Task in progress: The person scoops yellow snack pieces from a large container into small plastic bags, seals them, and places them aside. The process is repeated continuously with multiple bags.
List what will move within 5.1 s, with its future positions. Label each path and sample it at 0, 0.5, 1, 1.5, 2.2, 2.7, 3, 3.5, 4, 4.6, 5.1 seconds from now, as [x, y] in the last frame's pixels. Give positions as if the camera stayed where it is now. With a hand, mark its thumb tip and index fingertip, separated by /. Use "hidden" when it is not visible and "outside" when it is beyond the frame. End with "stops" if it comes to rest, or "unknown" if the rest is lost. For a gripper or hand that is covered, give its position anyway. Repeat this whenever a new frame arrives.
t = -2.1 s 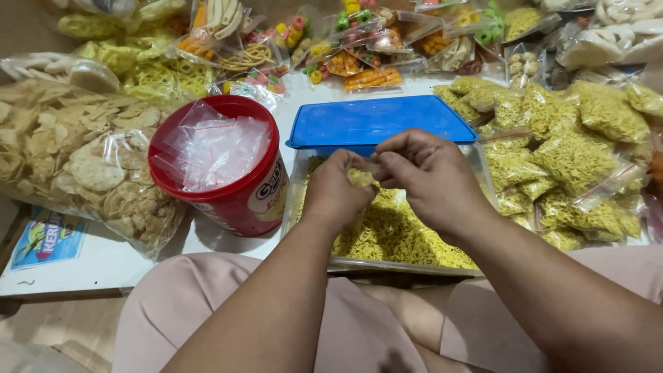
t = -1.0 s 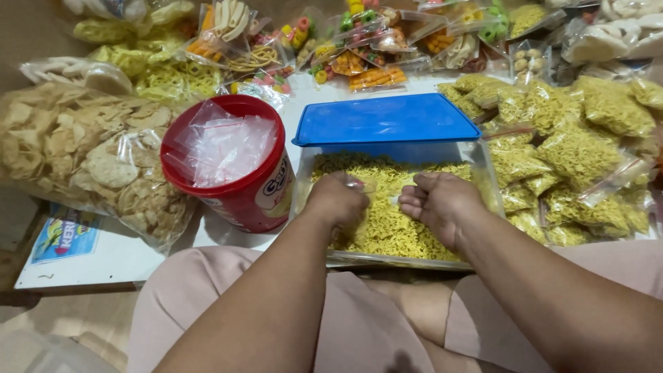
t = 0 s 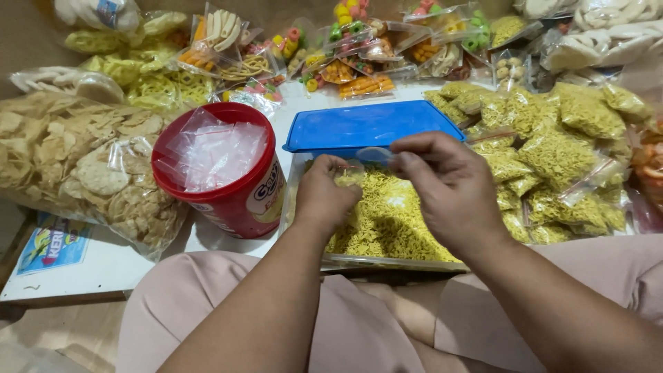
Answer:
small zip bag of yellow snacks: [350, 181] [367, 205] [385, 189] [380, 181] [387, 203] [391, 209] [384, 207] [390, 200] [393, 187] [392, 186] [409, 185]
clear plastic spoon: [396, 159] [392, 254] [392, 254] [392, 254] [392, 254] [392, 254] [392, 254] [392, 254] [392, 254] [392, 254] hidden
left hand: [357, 189]/[347, 169] [373, 185]/[359, 168] [377, 170]/[377, 161] [361, 163]/[365, 160] [379, 176]/[382, 175] [387, 185]/[390, 182] [384, 184]/[386, 181] [383, 179]/[386, 181] [415, 190]/[395, 182] [394, 182]/[381, 192] [410, 205]/[391, 213]
right hand: [402, 156]/[392, 143] [383, 246]/[379, 195] [403, 189]/[395, 162] [411, 172]/[405, 168] [400, 182]/[395, 181] [398, 177]/[393, 180] [395, 178]/[388, 182] [403, 173]/[398, 174] [409, 159]/[404, 165] [393, 168]/[391, 187] [397, 189]/[406, 199]

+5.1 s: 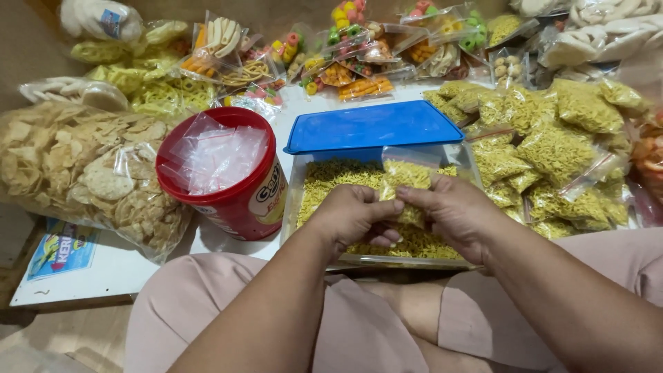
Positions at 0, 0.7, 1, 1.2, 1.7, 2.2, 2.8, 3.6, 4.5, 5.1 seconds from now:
small zip bag of yellow snacks: [407, 184] [561, 108] [581, 115] stops
small zip bag of yellow snacks: hidden hidden hidden hidden hidden hidden hidden [163, 110] [145, 102] [374, 145]
bunch of empty clear plastic bags: [217, 156] [217, 156] [217, 156] [217, 156] [217, 156] [235, 161] [216, 158] [164, 121] [221, 161] [221, 161]
left hand: [409, 205]/[391, 213] [351, 181]/[346, 181] [353, 187]/[344, 185] [362, 198]/[348, 191] [248, 128]/[246, 112] [227, 139]/[224, 135] [196, 98]/[202, 136] [86, 80]/[159, 74] [123, 98]/[133, 103] [363, 147]/[371, 148]
right hand: [396, 189]/[405, 199] [570, 96]/[595, 72] [520, 124]/[573, 82] [526, 119]/[582, 65] [415, 219]/[413, 189] [418, 218]/[414, 193] [419, 214]/[415, 190] [418, 212]/[414, 190] [418, 211]/[415, 191] [416, 205]/[414, 170]

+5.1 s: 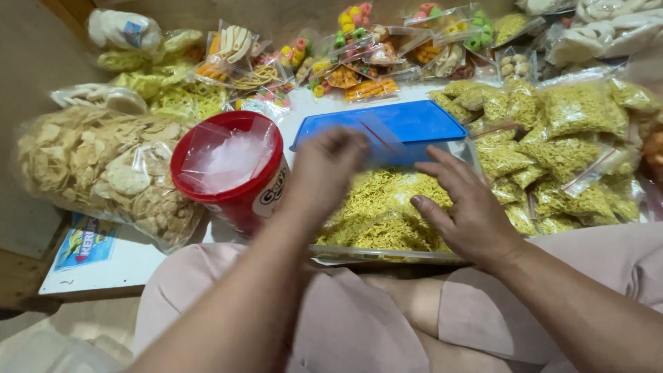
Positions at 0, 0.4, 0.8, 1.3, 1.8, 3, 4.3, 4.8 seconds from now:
clear plastic spoon: hidden hidden hidden hidden hidden [428, 167] [396, 170] [413, 151]
small zip bag of yellow snacks: [373, 140] [405, 207] [391, 207] [386, 204] [339, 185] hidden [355, 190] [352, 179]
left hand: [363, 142]/[371, 143] [408, 206]/[408, 206] [391, 213]/[387, 209] [397, 225]/[391, 190] [357, 195]/[336, 182] [347, 220]/[343, 209] [361, 200]/[347, 173] [361, 187]/[346, 169]
right hand: [415, 199]/[414, 165] [418, 201]/[408, 189] [401, 215]/[400, 214] [402, 222]/[396, 218] [420, 245]/[420, 237] [424, 181]/[423, 169] [395, 150]/[401, 153] [417, 138]/[422, 133]

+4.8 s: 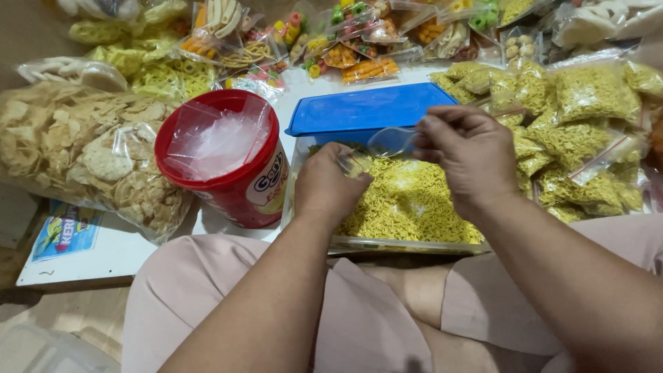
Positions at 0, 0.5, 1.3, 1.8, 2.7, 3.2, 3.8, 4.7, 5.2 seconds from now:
clear plastic spoon: [420, 136] [384, 191] [403, 149] [382, 141] [440, 170] [399, 202] [401, 142] [424, 157] [380, 197]
small zip bag of yellow snacks: [352, 165] [332, 154] [347, 169] [343, 162] [340, 167] [332, 153] [349, 166] [325, 159] [316, 146]
left hand: [362, 173]/[346, 155] [346, 159]/[326, 142] [354, 177]/[340, 157] [368, 160]/[350, 149] [352, 138]/[333, 127] [343, 161]/[328, 144] [354, 169]/[340, 146] [332, 128]/[313, 122] [331, 146]/[311, 131]
right hand: [425, 121]/[429, 116] [383, 191]/[391, 186] [409, 139]/[412, 141] [378, 140]/[383, 130] [442, 166]/[442, 165] [408, 186]/[408, 188] [423, 127]/[418, 134] [427, 151]/[431, 146] [387, 185]/[387, 186]

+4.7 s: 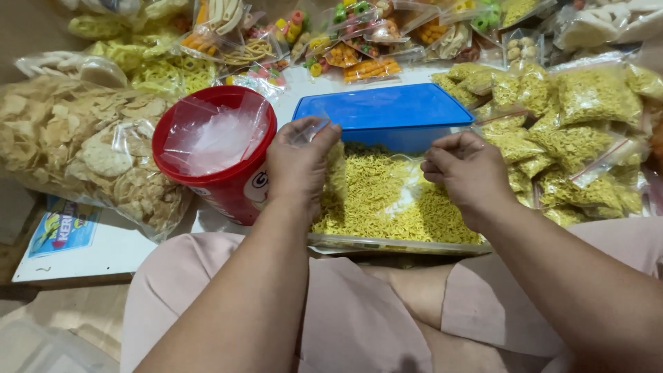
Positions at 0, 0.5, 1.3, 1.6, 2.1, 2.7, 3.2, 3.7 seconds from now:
clear plastic spoon: [429, 157] [384, 196] [394, 140] [383, 144] [443, 131] [419, 224] [423, 240] [423, 240]
small zip bag of yellow snacks: [329, 157] [319, 145] [351, 162] [353, 159] [348, 173] [346, 181] [397, 206] [406, 182]
left hand: [337, 126]/[317, 121] [335, 145]/[315, 129] [356, 165]/[338, 139] [367, 167]/[350, 139] [351, 137]/[340, 125] [357, 151]/[343, 131] [415, 191]/[403, 163] [399, 165]/[394, 156]
right hand: [431, 152]/[436, 147] [390, 185]/[390, 186] [414, 119]/[414, 122] [388, 128]/[394, 123] [462, 123]/[469, 114] [432, 232]/[406, 226] [426, 186]/[417, 179] [438, 176]/[432, 171]

